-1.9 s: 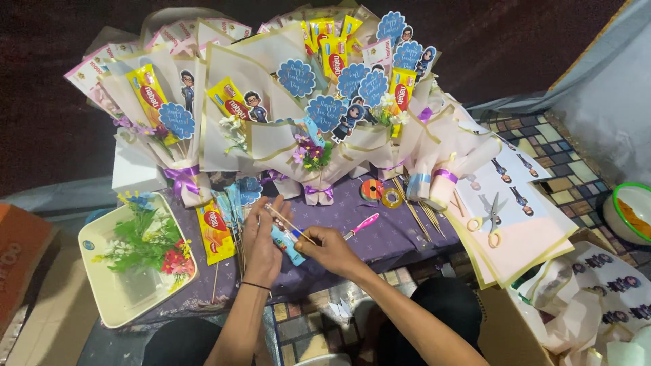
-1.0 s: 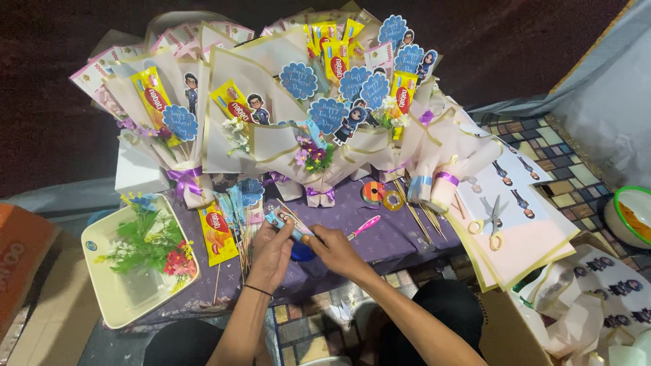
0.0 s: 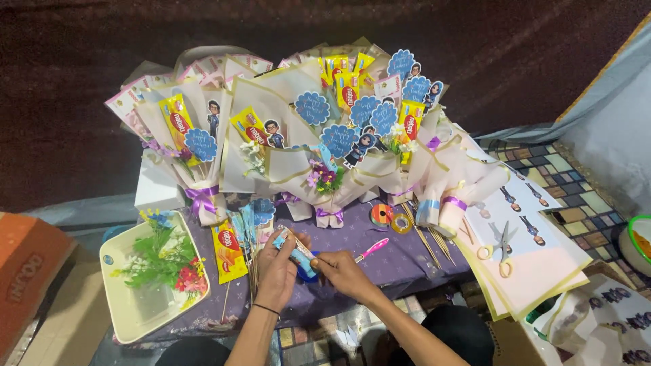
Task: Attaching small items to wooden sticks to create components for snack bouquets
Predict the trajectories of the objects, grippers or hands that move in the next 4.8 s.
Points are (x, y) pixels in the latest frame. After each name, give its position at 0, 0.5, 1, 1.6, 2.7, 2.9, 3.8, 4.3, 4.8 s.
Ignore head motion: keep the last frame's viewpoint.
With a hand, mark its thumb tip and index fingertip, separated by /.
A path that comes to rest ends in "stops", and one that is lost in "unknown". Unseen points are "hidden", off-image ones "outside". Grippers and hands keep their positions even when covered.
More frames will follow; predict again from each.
small blue snack packet: (296, 255) (297, 257) (301, 258) (317, 260) (316, 264) (315, 268) (329, 259) stops
wooden stick: (313, 259) (312, 262) (315, 279) (320, 286) (302, 290) (301, 295) (311, 279) (310, 276) (313, 265)
left hand: (293, 238)/(292, 232) (292, 237)/(301, 235) (309, 244)/(311, 257) (329, 255)/(329, 248) (322, 249)/(328, 239) (321, 247)/(329, 239) (330, 265)/(335, 243) (324, 266)/(332, 254) (320, 263)/(324, 253)
right hand: (310, 261)/(322, 277) (309, 265)/(314, 280) (324, 244)/(330, 255) (328, 240)/(329, 243) (324, 244)/(319, 240) (324, 245)/(323, 243) (338, 237)/(339, 238) (345, 230)/(344, 232) (345, 230)/(346, 233)

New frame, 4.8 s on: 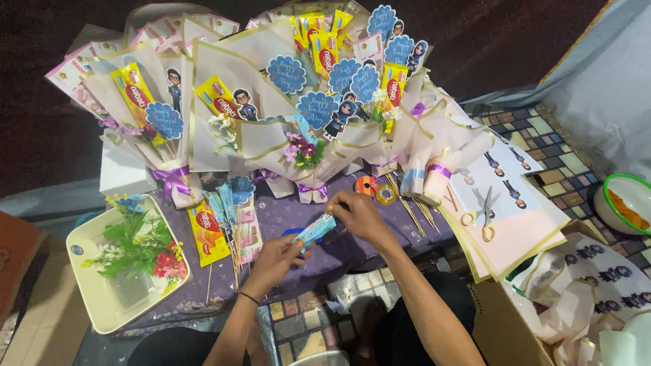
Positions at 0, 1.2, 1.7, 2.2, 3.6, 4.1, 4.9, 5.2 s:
small blue snack packet: (314, 233) (313, 229) (316, 234) (317, 243) (302, 250) (302, 253) (300, 252) (301, 258)
wooden stick: (296, 245) (294, 239) (297, 244) (298, 262) hidden hidden hidden hidden
left hand: (304, 242)/(308, 232) (304, 243)/(305, 232) (307, 247)/(309, 238) (314, 253)/(314, 235) (306, 235)/(307, 231) (309, 235)/(309, 228) (304, 237)/(305, 230) (305, 244)/(307, 236)
right hand: (328, 207)/(330, 210) (328, 208)/(323, 204) (329, 210)/(327, 210) (322, 218)/(320, 220) (315, 229)/(309, 224) (310, 230)/(312, 227) (314, 228)/(310, 229) (313, 239)/(308, 230)

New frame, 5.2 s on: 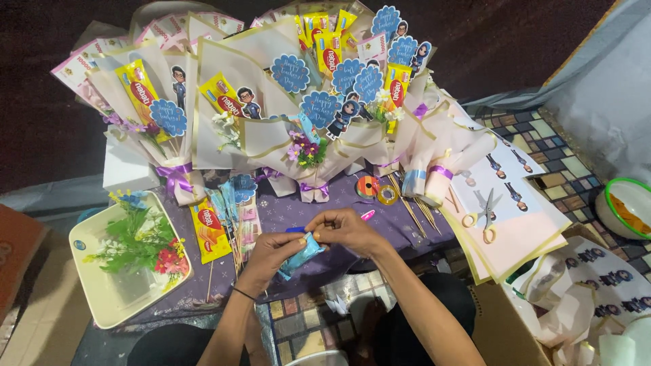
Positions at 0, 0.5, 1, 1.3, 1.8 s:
small blue snack packet: (301, 256) (299, 256) (297, 254) (294, 241) (300, 247)

